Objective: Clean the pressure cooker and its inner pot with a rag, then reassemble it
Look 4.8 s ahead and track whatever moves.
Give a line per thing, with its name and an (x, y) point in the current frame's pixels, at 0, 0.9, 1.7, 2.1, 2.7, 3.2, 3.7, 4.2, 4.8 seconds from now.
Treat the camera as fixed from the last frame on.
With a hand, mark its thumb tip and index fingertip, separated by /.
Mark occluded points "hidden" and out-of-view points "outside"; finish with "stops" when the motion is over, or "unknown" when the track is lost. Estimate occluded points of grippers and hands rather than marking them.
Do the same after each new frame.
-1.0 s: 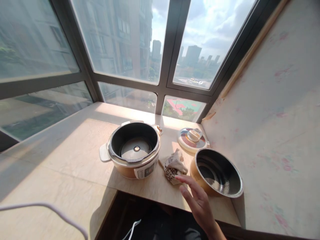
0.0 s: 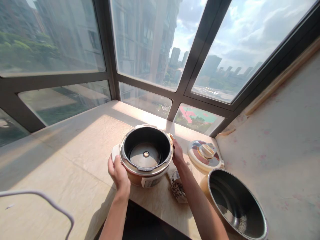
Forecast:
pressure cooker body: (146, 157) (164, 172) (161, 194) stops
black-lined inner pot: (235, 204) (235, 204) (235, 204) (235, 200) (233, 199) (258, 205) (293, 203) (185, 147) (169, 154)
left hand: (119, 154)/(116, 151) (134, 162)/(129, 159) (213, 219)/(217, 214) (211, 201)/(203, 187) (218, 199)/(207, 179) (239, 212)/(220, 182) outside/(223, 169) unknown
right hand: (173, 138)/(169, 140) (197, 169)/(193, 165) outside/(233, 235) outside/(252, 235) (254, 224)/(254, 212) outside/(292, 226) outside (220, 174)/(216, 147) (193, 167)/(194, 150)

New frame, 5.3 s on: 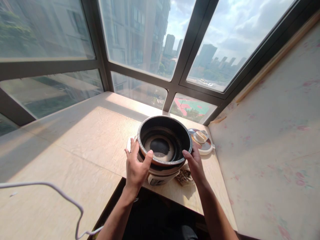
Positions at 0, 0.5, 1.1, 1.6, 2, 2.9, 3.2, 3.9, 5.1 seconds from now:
pressure cooker body: (160, 173) (160, 173) (160, 173) (160, 173) (160, 173) (162, 158) (163, 154) (153, 166) (155, 169)
black-lined inner pot: (165, 141) (163, 144) (161, 146) (161, 146) (152, 149) (152, 149) (152, 149) (152, 149) hidden
white and brown cooker lid: (201, 141) (201, 141) (201, 141) (201, 141) (201, 141) (197, 140) (202, 135) (172, 138) (161, 146)
left hand: (150, 150)/(142, 137) (148, 151)/(139, 138) (147, 155)/(134, 141) (145, 156)/(138, 143) (143, 156)/(134, 145) unknown
right hand: (184, 149)/(186, 136) (179, 152)/(185, 139) (179, 155)/(187, 143) (180, 156)/(186, 144) (208, 155)/(205, 147) (195, 134)/(198, 133) (204, 127)/(206, 127) (172, 123)/(176, 120) (157, 132)/(163, 127)

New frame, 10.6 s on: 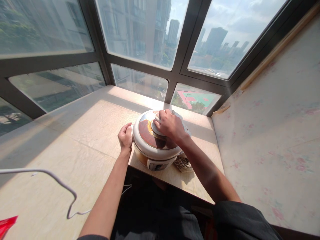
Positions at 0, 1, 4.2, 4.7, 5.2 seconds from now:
pressure cooker body: (156, 156) (157, 156) (194, 164) (205, 165) (203, 164)
white and brown cooker lid: (158, 133) (158, 132) (197, 142) (211, 144) (215, 146)
left hand: (130, 127)/(131, 124) (130, 127)/(131, 124) (175, 132)/(178, 136) (191, 130)/(192, 134) (177, 141)/(178, 142)
right hand: (155, 120)/(160, 116) (154, 121)/(157, 117) (232, 151)/(225, 151) (247, 156)/(237, 152) (229, 184)/(229, 181)

